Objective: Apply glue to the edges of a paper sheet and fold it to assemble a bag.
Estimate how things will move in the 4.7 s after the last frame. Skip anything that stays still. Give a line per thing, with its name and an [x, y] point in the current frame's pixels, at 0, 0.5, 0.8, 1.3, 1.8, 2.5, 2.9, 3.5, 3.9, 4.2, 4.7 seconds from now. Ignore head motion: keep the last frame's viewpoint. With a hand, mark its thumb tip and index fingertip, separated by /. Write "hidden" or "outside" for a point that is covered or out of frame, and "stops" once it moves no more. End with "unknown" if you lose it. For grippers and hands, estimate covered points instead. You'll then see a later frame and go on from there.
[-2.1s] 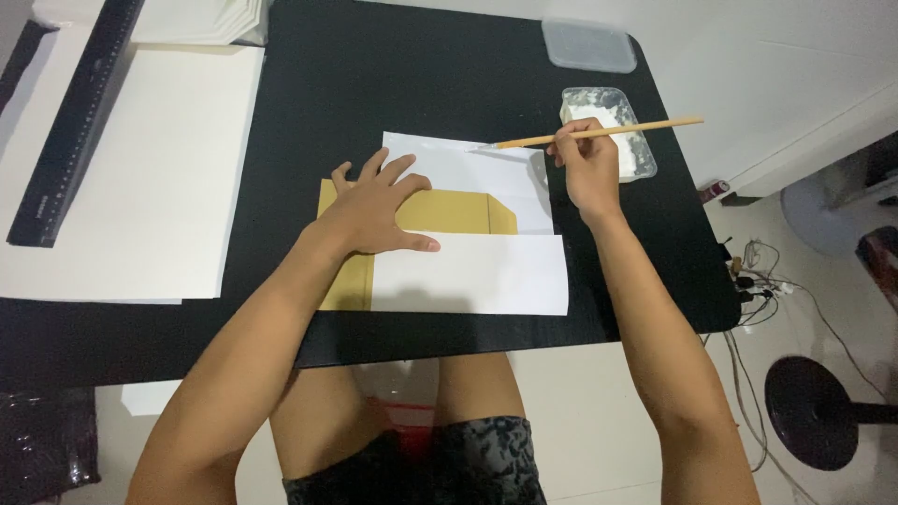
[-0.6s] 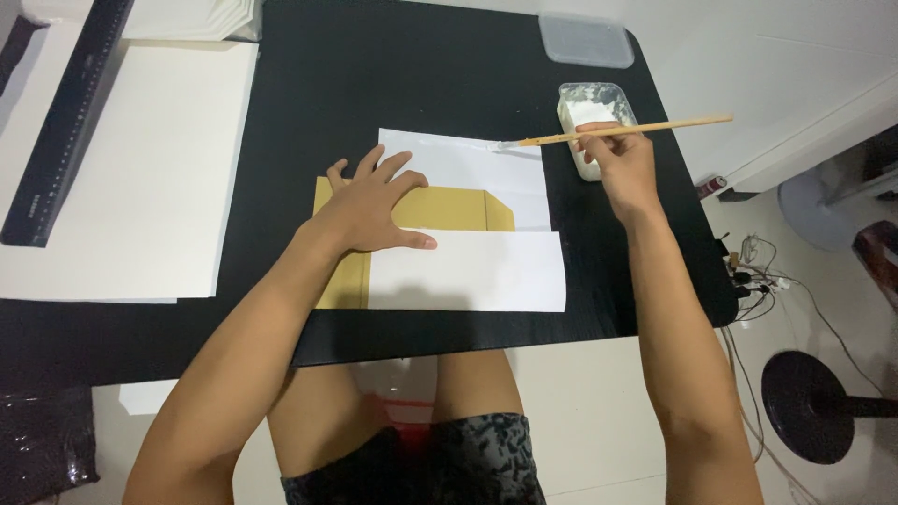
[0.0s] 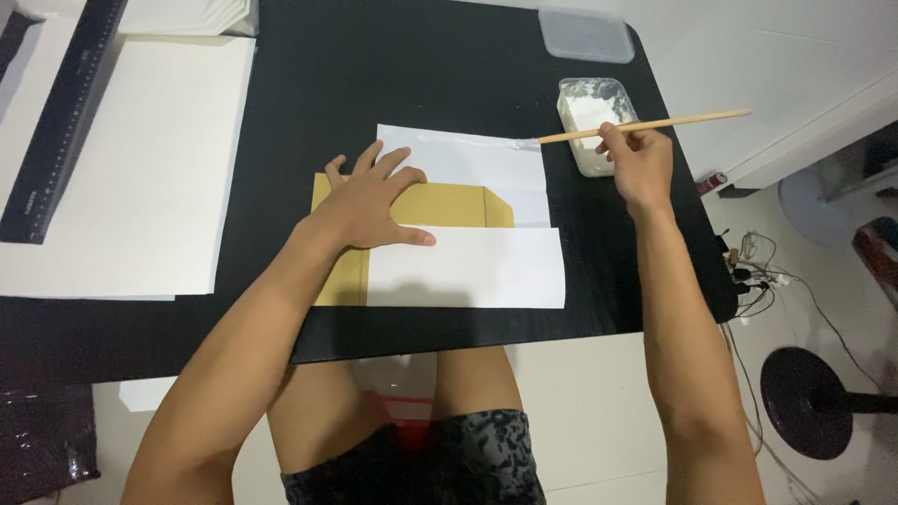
long wooden glue brush: [636, 128] [652, 126] [671, 117] [622, 105] [650, 105] [705, 100] [718, 89] [507, 74] [509, 73] [517, 49] [428, 46]
right hand: [608, 129]/[600, 142] [623, 125]/[617, 147] [639, 119]/[630, 139] [591, 104]/[585, 127] [610, 109]/[605, 139] [666, 103]/[659, 111] [672, 95]/[666, 97] [475, 78]/[471, 92] [476, 84]/[471, 98] [491, 55]/[491, 76] [422, 61]/[423, 76]

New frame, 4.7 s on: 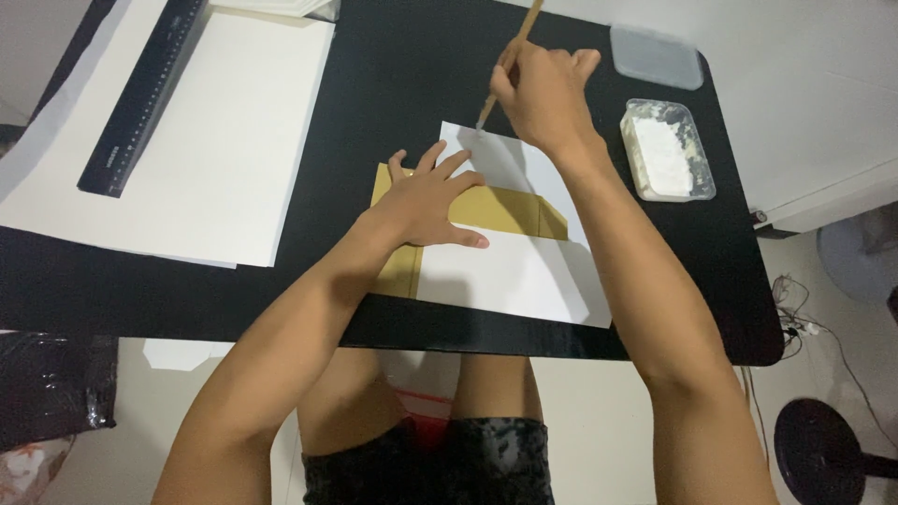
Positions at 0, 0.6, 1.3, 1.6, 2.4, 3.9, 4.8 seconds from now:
long wooden glue brush: [512, 53] [502, 59] [497, 59] [530, 65] [555, 76] [617, 82] [775, 106]
right hand: [504, 67]/[502, 82] [503, 68]/[496, 95] [481, 63]/[479, 89] [509, 63]/[507, 85] [538, 83]/[540, 95] [568, 96]/[559, 116] [739, 107]/[732, 121]

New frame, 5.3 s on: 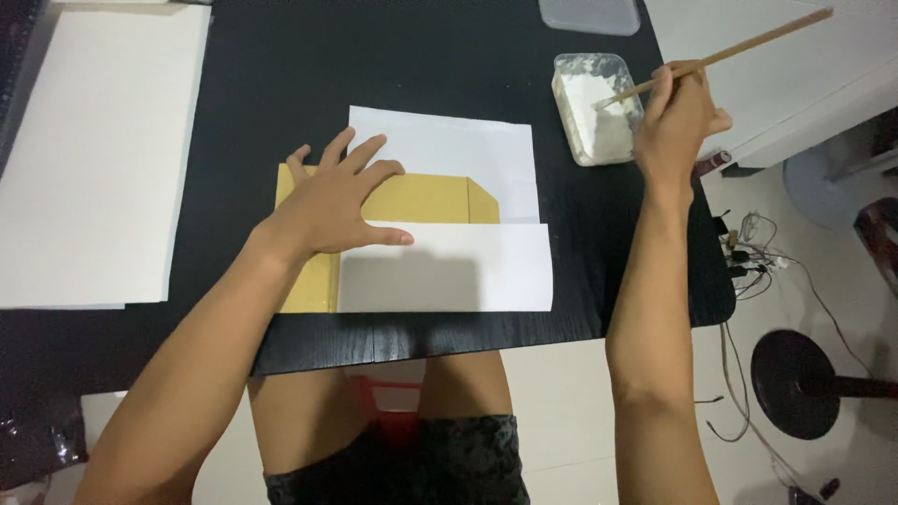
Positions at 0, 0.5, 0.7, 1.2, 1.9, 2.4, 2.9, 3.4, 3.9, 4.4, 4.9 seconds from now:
long wooden glue brush: [713, 59] [733, 74] [724, 76] [731, 78] [553, 94] [587, 83] [516, 60] [573, 74] [482, 41] [541, 44] [431, 47]
right hand: [668, 72]/[653, 83] [697, 76]/[681, 74] [684, 78]/[675, 79] [691, 74]/[675, 65] [518, 95]/[507, 100] [540, 86]/[529, 95] [473, 67]/[467, 83] [527, 86]/[518, 97] [453, 44]/[459, 61] [504, 60]/[501, 71] [424, 54]/[423, 64]

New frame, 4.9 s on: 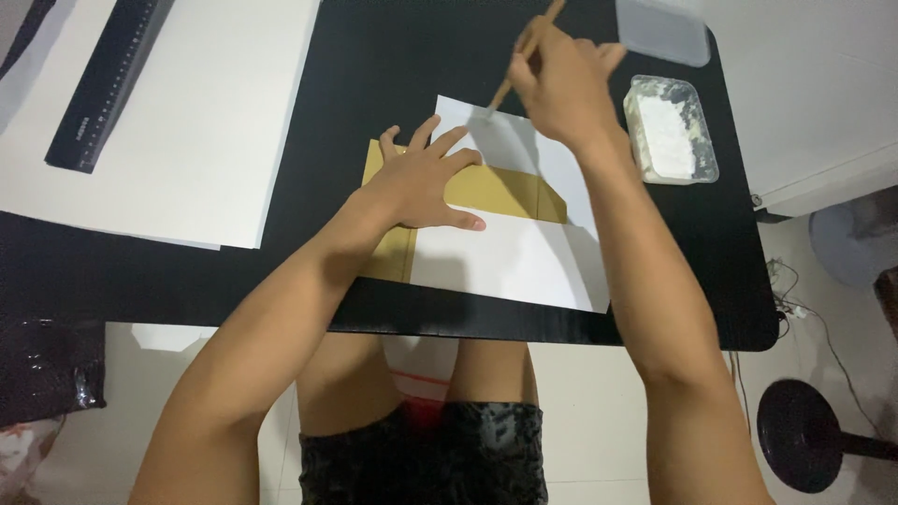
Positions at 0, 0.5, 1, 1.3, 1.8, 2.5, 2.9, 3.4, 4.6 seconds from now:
long wooden glue brush: [529, 49] [506, 44] [589, 54] [579, 52] [517, 40] [616, 70] [685, 100] [680, 111] [695, 106]
right hand: [522, 55]/[518, 64] [500, 35]/[501, 50] [568, 55]/[566, 68] [569, 65]/[562, 68] [491, 47]/[490, 62] [572, 75]/[566, 91] [648, 93]/[637, 94] [643, 100]/[641, 107] [646, 105]/[641, 118]

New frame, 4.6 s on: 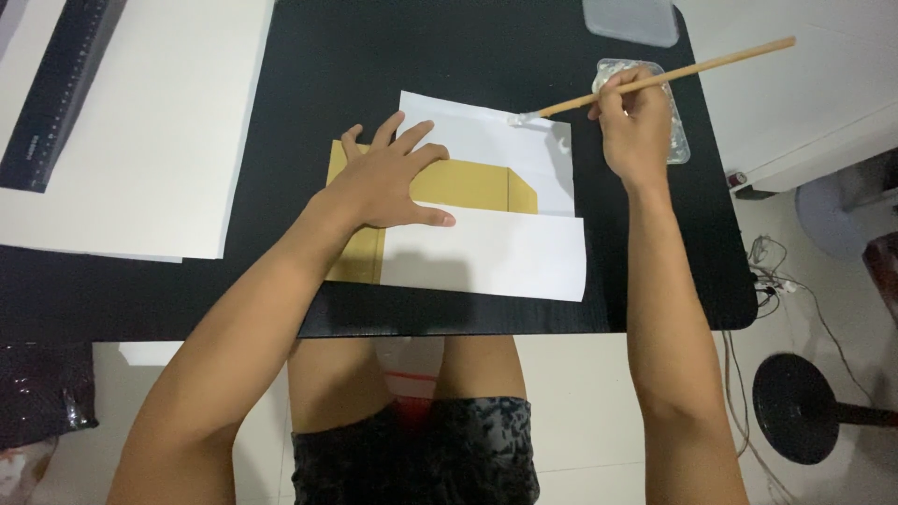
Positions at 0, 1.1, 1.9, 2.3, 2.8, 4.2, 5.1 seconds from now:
long wooden glue brush: [654, 80] [793, 91] [783, 102] [807, 107] [691, 107] [745, 72] [758, 90]
right hand: [607, 82]/[602, 95] [753, 82]/[745, 89] [740, 101]/[717, 127] [759, 103]/[748, 115] [649, 104]/[640, 119] [705, 75]/[696, 81] [704, 84]/[698, 98]

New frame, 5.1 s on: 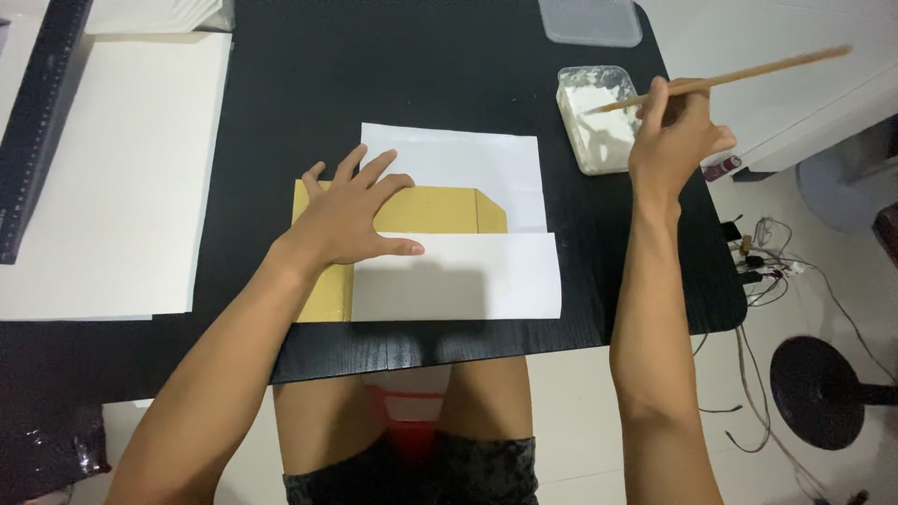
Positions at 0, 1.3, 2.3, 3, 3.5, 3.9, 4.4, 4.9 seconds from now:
long wooden glue brush: [717, 81] [586, 97] [615, 101] [673, 92] [579, 108] [586, 78] [476, 77] [621, 80]
right hand: [661, 81]/[658, 94] [547, 98]/[537, 106] [575, 100]/[566, 108] [630, 99]/[617, 103] [539, 109]/[532, 115] [550, 86]/[545, 99] [460, 76]/[457, 89] [587, 87]/[577, 105]

